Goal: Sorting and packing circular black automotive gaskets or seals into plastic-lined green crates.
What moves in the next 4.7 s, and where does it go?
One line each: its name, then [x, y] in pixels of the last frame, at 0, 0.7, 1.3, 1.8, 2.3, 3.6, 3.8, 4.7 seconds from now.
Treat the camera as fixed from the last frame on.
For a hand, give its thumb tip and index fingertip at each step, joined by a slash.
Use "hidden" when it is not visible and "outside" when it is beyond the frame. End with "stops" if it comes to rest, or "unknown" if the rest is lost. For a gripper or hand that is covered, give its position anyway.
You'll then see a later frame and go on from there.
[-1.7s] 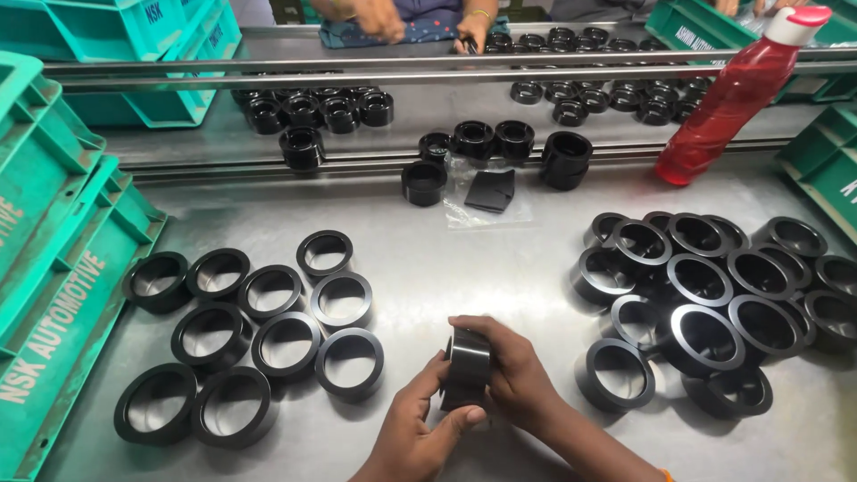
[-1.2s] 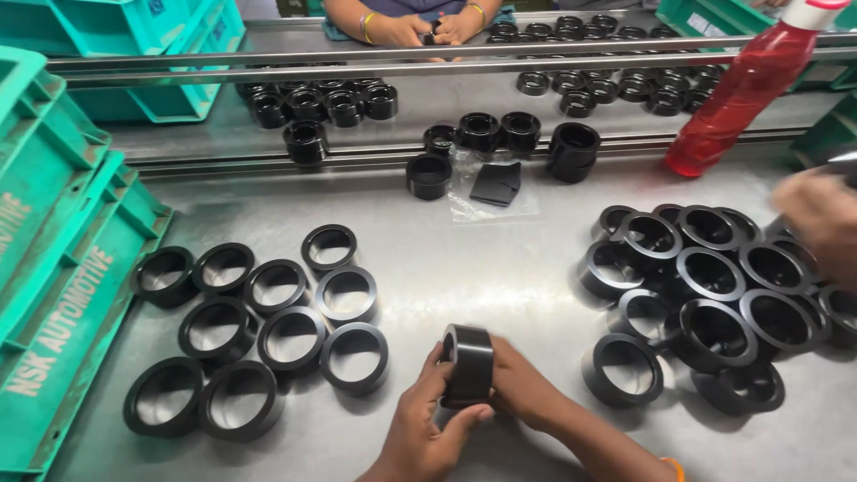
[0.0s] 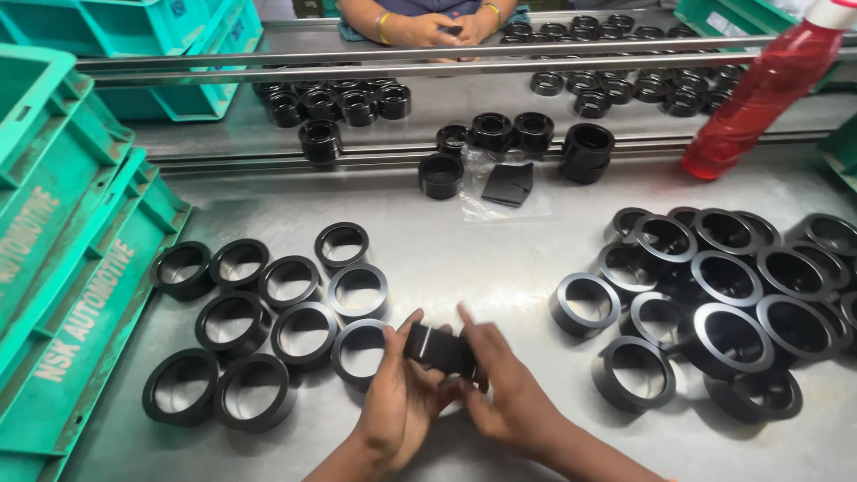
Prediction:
black ring seal: [441, 349] [437, 374] [433, 288] [386, 252] [346, 252] [338, 258] stops
black ring seal: [585, 304] [585, 304] [599, 311] [585, 299] [577, 302] [488, 343] [487, 343] [452, 324]
left hand: [387, 327]/[432, 313] [397, 337]/[421, 306] [464, 294]/[443, 255] [405, 248]/[368, 225] [369, 251]/[330, 227] [501, 384]/[499, 359] [503, 389]/[497, 354] [409, 310]/[440, 313]
right hand: [459, 390]/[462, 308] [458, 457]/[416, 385] [508, 299]/[516, 291] [527, 314]/[545, 281] [533, 322]/[534, 295] [485, 352]/[469, 338] [485, 352]/[471, 344] [472, 340]/[460, 306]

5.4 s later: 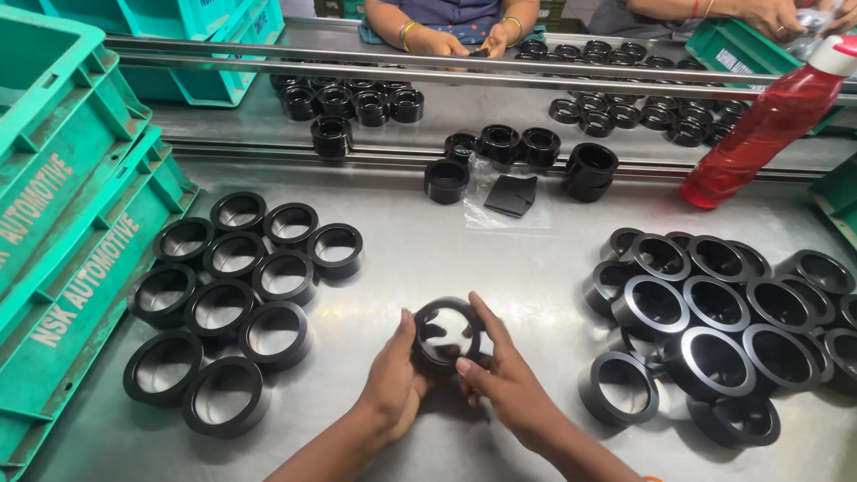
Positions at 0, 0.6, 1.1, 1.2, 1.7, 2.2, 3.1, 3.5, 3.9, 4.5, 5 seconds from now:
black ring seal: [446, 335] [427, 359] [408, 356] [395, 353] [354, 303] stops
black ring seal: [609, 288] [609, 288] [609, 286] [609, 286] [495, 338] [483, 353] [477, 356] [465, 334] [455, 338] [427, 345] [428, 367]
left hand: [398, 313]/[440, 322] [394, 312]/[443, 314] [429, 358]/[403, 287] [420, 355]/[403, 289] [437, 331]/[438, 317] [487, 390]/[490, 358] [486, 397]/[490, 369] [451, 348]/[463, 341] [427, 328]/[445, 338] [381, 307]/[442, 318] [409, 319]/[445, 309]
right hand: [458, 371]/[470, 305] [465, 378]/[446, 327] [539, 313]/[551, 283] [576, 302]/[605, 267] [512, 345]/[498, 301] [485, 353]/[467, 329] [477, 359]/[462, 330] [481, 341]/[469, 313] [489, 323]/[461, 321] [448, 396]/[423, 345] [434, 427]/[414, 365]

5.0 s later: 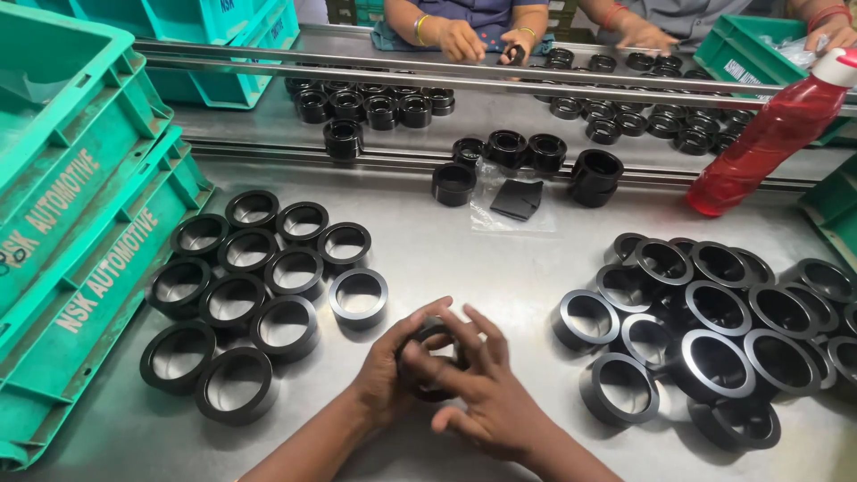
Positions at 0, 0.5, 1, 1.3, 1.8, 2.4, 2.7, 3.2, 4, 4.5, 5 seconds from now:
black ring seal: [431, 359] [388, 341] [348, 334] stops
black ring seal: [585, 321] [587, 314] [475, 358] [477, 348] [482, 357] [476, 358] [460, 342] [466, 351] [433, 350] [434, 365] [365, 391]
left hand: [413, 312]/[450, 305] [413, 350]/[401, 316] [439, 330]/[455, 335] [487, 389]/[491, 361] [487, 402]/[490, 367] [483, 399]/[487, 368] [439, 341]/[462, 342] [454, 349]/[471, 354] [385, 313]/[453, 314] [460, 388]/[448, 308] [418, 376]/[416, 368]
right hand: [436, 418]/[418, 358] [532, 318]/[543, 290] [494, 356]/[476, 317] [478, 350]/[465, 339] [475, 353]/[463, 342] [471, 363]/[460, 352] [471, 349]/[460, 334] [493, 325]/[460, 335] [468, 381]/[449, 336] [521, 325]/[539, 296] [591, 313]/[583, 284]

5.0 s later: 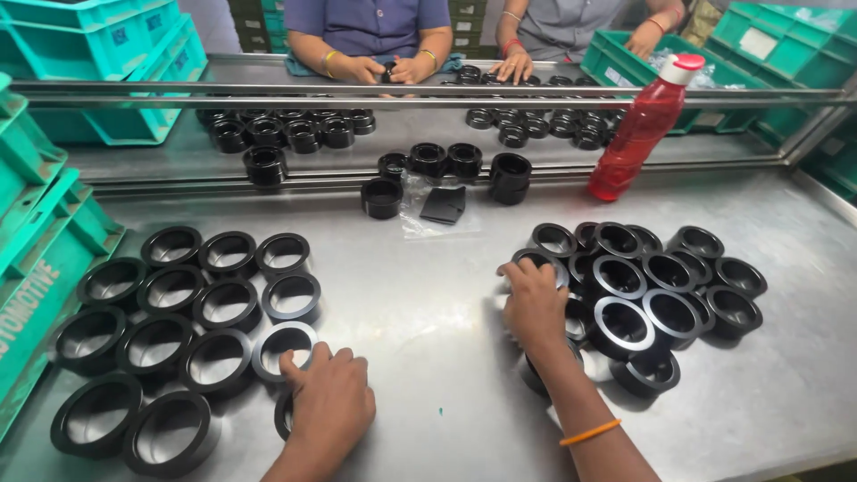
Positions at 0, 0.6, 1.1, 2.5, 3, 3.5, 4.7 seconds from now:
black ring seal: [305, 412] [286, 421] stops
black ring seal: [537, 272] [417, 352] [408, 356] [395, 352] [404, 358] [357, 349] [379, 371]
left hand: [361, 388]/[359, 381] [429, 385]/[432, 365] [420, 390]/[420, 364] [381, 360]/[397, 351] [389, 357]/[411, 351] [305, 329]/[366, 316] [411, 378]/[392, 329]
right hand: [518, 299]/[507, 274] [430, 354]/[415, 337] [413, 363]/[397, 358] [409, 365]/[396, 338] [413, 341]/[401, 344] [410, 391]/[376, 354] [480, 297]/[517, 257]

